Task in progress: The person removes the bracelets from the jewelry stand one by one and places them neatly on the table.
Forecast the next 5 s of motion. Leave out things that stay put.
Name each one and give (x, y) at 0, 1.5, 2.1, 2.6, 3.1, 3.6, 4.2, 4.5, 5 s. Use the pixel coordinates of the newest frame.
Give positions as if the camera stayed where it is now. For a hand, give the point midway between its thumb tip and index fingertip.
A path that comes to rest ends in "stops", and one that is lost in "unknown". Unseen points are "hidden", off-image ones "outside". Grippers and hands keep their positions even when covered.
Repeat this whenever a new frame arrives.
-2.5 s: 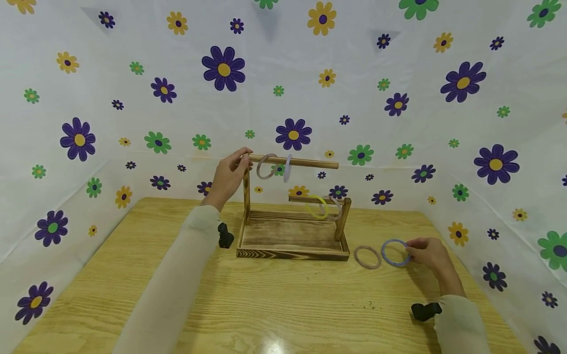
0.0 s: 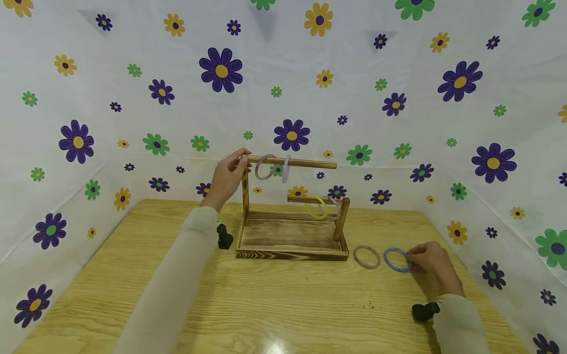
right hand: (405, 254) (403, 244) (380, 211) (351, 195) (331, 189) (313, 184) (296, 179) (291, 176) (286, 176)

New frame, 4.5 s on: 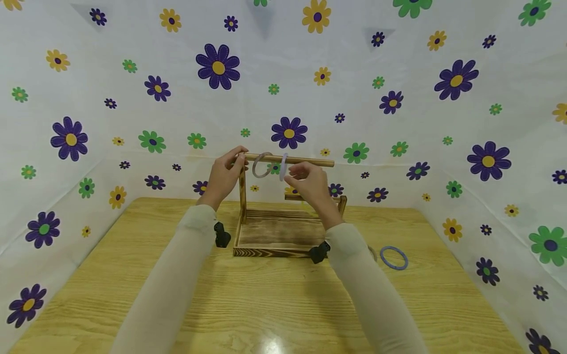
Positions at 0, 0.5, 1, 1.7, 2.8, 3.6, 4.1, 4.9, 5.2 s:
pale lavender bracelet: (283, 167) (283, 167) (284, 168) (289, 168) (298, 168) (306, 169) (310, 169) (322, 172) (327, 173)
right hand: (288, 174) (283, 174) (285, 173) (291, 172) (300, 171) (308, 172) (312, 172) (325, 174) (330, 174)

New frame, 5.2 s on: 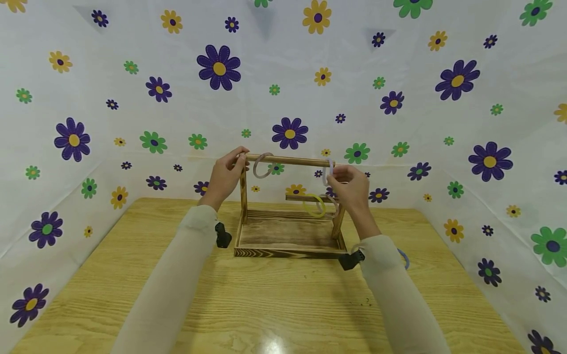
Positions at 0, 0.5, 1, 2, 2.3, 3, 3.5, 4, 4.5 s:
pale lavender bracelet: (328, 173) (332, 174) (337, 175) (348, 179) (352, 182) (363, 193) (371, 203) (380, 214) (392, 220)
right hand: (330, 175) (334, 175) (339, 175) (350, 179) (355, 183) (366, 195) (376, 203) (384, 213) (396, 218)

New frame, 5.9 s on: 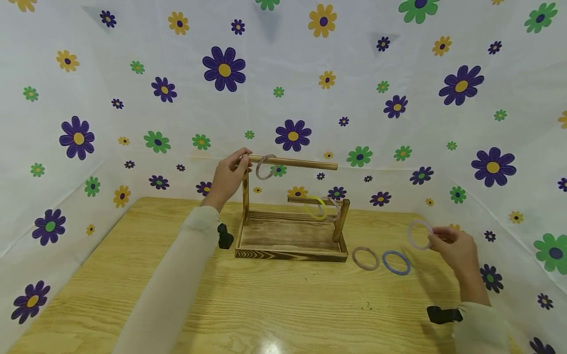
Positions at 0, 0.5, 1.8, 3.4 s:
pale lavender bracelet: (420, 235) (425, 241) (428, 254) hidden
right hand: (426, 231) (432, 236) (439, 247) unknown

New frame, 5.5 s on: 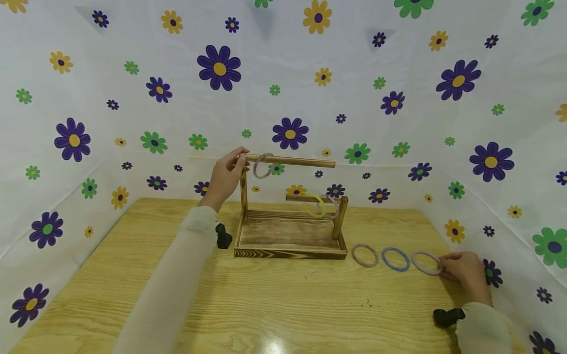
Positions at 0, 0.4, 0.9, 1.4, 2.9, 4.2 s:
right hand: (436, 260) (436, 261) (436, 261) (436, 261) (365, 195) (289, 180)

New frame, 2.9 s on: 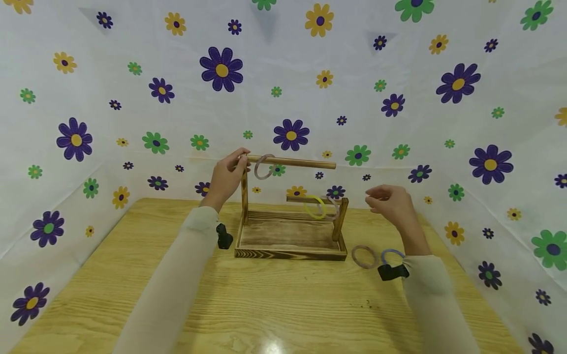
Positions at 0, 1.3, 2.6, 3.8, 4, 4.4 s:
right hand: (365, 196) (290, 181) (259, 174) (264, 173) stops

